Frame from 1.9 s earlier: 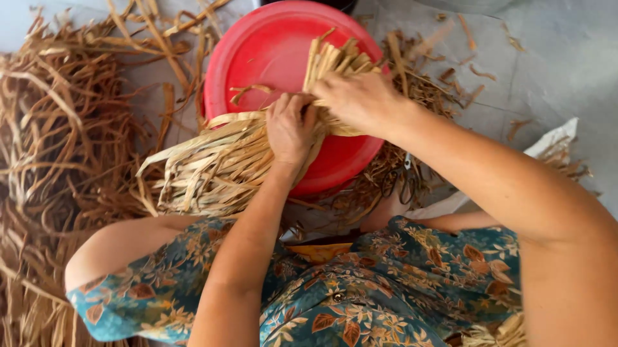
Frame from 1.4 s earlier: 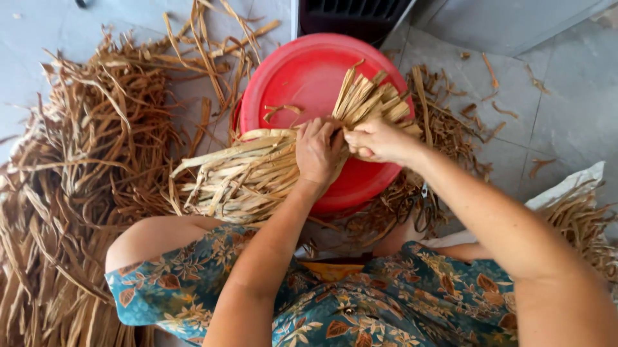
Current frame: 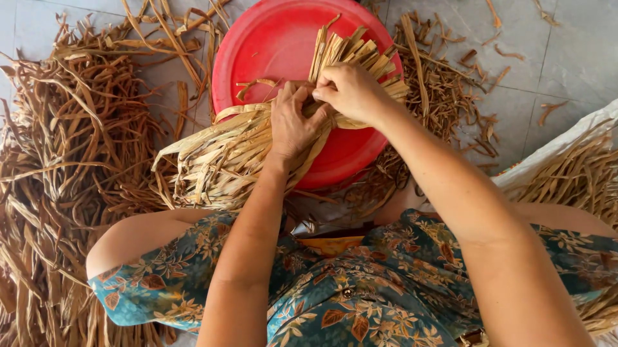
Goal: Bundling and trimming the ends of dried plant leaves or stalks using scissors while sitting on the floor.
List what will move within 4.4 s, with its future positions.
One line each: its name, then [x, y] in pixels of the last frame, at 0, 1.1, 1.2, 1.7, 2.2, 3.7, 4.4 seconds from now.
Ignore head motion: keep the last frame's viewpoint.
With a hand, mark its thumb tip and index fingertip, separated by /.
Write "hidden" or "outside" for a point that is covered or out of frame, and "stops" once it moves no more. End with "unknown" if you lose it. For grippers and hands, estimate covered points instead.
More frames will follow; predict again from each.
black-handled scissors: [424, 157] [424, 157] [424, 157] [424, 157] [424, 157] [411, 169] [374, 149]
left hand: [328, 108]/[314, 97] [310, 109]/[308, 103] [309, 110]/[308, 102] [319, 121]/[312, 109] [314, 114]/[314, 99] [332, 108]/[328, 105] [337, 113]/[335, 107]
right hand: [315, 98]/[323, 101] [326, 106]/[329, 100] [329, 98]/[329, 94] [322, 115]/[329, 111] [326, 112]/[327, 108] [416, 164]/[415, 166] [368, 168]/[378, 145]

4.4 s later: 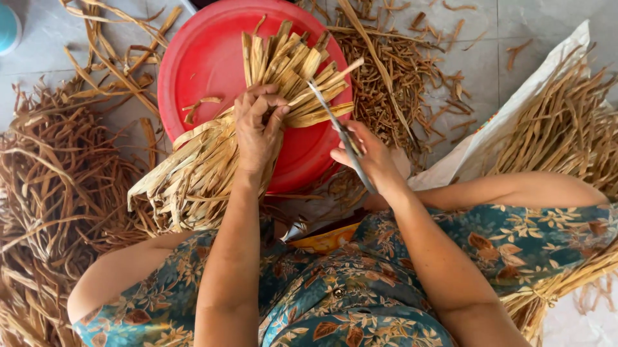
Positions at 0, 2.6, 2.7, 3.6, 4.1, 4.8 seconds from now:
tied bundle of dried stalks: [237, 143] hidden hidden outside [176, 101] [189, 100]
black-handled scissors: [341, 133] [367, 122] [368, 129] [363, 140] [361, 137] [392, 111]
right hand: [334, 155]/[341, 128] [359, 127]/[365, 126] [358, 128]/[365, 129] [356, 138]/[364, 138] [356, 134]/[356, 135] [387, 108]/[383, 106]

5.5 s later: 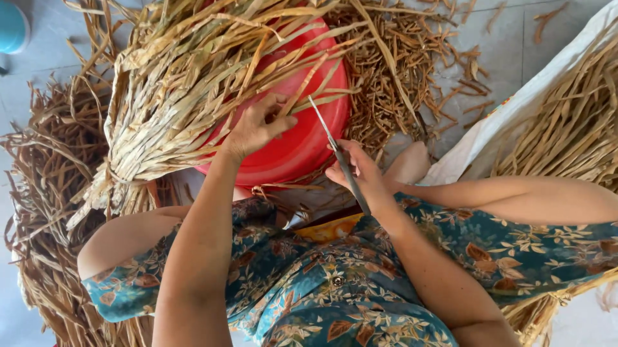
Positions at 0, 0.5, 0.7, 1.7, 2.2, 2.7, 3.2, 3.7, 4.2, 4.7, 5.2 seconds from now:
tied bundle of dried stalks: [188, 96] [191, 102] [192, 100] [202, 94] [201, 93] [187, 100] [179, 106] [182, 109] [184, 100] [187, 97] [184, 105]
black-handled scissors: [337, 149] [337, 146] [379, 138] [365, 152] [378, 146] [382, 133] [392, 124] [414, 118] [426, 120] [366, 142] [383, 138]
left hand: [292, 122]/[289, 103] [310, 126]/[308, 111] [314, 127]/[304, 115] [312, 88]/[314, 81] [322, 99]/[325, 93] [315, 109]/[319, 103] [331, 143]/[338, 140] [262, 111]/[238, 93] [307, 128]/[304, 122] [291, 111]/[294, 108] [298, 119]/[297, 118]
right hand: [329, 172]/[332, 146] [325, 163]/[333, 139] [362, 146]/[362, 132] [349, 169]/[358, 142] [360, 160]/[363, 140] [373, 141]/[367, 129] [379, 141]/[377, 125] [392, 124]/[410, 108] [407, 124]/[422, 110] [356, 155]/[357, 133] [367, 150]/[375, 128]

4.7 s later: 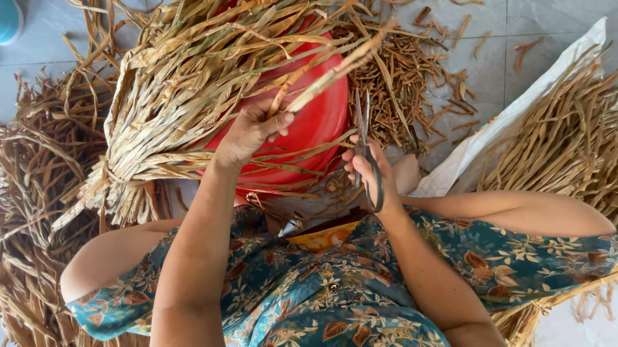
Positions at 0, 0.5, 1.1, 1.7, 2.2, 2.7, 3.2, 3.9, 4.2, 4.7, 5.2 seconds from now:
tied bundle of dried stalks: [188, 96] [184, 105] [176, 105] [164, 109] [167, 105] [175, 100] [177, 103] [180, 99] [176, 97] [184, 92] [185, 90]
black-handled scissors: [364, 147] [381, 143] [347, 156] [366, 138] [325, 160] [331, 161] [348, 141] [348, 143] [344, 141] [350, 140] [374, 146]
left hand: [291, 114]/[294, 111] [298, 122]/[297, 122] [295, 117]/[303, 112] [320, 187]/[323, 171] [236, 116]/[210, 95] [267, 154]/[251, 123] [282, 127]/[282, 110] [318, 124]/[310, 115] [262, 34]/[285, 31] [293, 113]/[288, 100] [290, 72]/[297, 68]
right hand: [354, 159]/[354, 138] [364, 155]/[373, 133] [337, 174]/[342, 147] [348, 150]/[354, 131] [318, 177]/[326, 154] [323, 173]/[328, 152] [339, 156]/[341, 134] [339, 155]/[344, 130] [336, 155]/[341, 131] [343, 155]/[347, 134] [366, 155]/[363, 140]

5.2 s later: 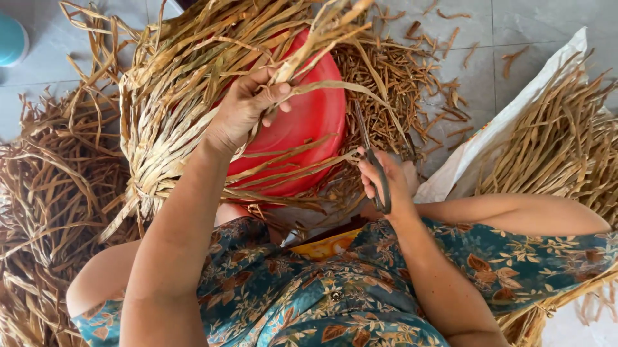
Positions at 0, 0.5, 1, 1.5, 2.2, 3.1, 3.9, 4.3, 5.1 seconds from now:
black-handled scissors: [370, 154] [350, 148] [350, 148] [327, 158] [316, 168] [364, 153] [356, 148] [359, 149] [348, 162]
left hand: [287, 87]/[294, 83] [301, 94]/[308, 105] [307, 101]/[311, 99] [277, 107]/[301, 93] [284, 108]/[303, 98] [299, 96]/[305, 100] [304, 107]/[310, 114] [302, 109]/[309, 104] [283, 96]/[290, 102]
right hand: [363, 163]/[359, 150] [339, 172]/[350, 139] [338, 170]/[347, 141] [322, 184]/[330, 150] [314, 195]/[316, 162] [348, 171]/[357, 143] [341, 168]/[350, 138] [345, 171]/[356, 139] [352, 179]/[335, 158]

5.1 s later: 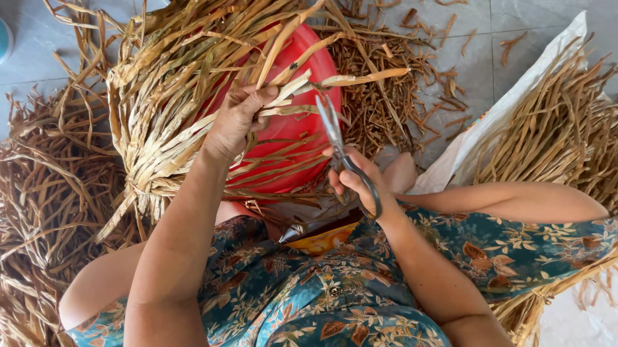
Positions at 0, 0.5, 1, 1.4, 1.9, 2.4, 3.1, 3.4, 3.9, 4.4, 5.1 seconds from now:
tied bundle of dried stalks: [183, 106] [180, 104] [182, 107] [178, 110] [180, 108] [176, 110] [175, 113] [172, 115] stops
black-handled scissors: [341, 156] [357, 143] [363, 137] [371, 126] [398, 129] [399, 142] [337, 156] [370, 144] [377, 148] [348, 149] [371, 140]
left hand: [272, 92]/[279, 97] [284, 99]/[291, 104] [294, 117]/[297, 120] [303, 128]/[306, 134] [270, 86]/[281, 98] [307, 136]/[304, 139] [260, 143]/[253, 128] [288, 161]/[286, 127] [274, 107]/[287, 102] [295, 135]/[300, 128] [302, 141]/[311, 132]
right hand: [345, 173]/[327, 152] [342, 159]/[338, 141] [352, 151]/[347, 136] [361, 146]/[355, 122] [395, 140]/[385, 123] [392, 145]/[388, 129] [324, 168]/[328, 151] [358, 148]/[358, 134] [353, 162]/[367, 136] [334, 168]/[337, 141] [363, 146]/[360, 127]

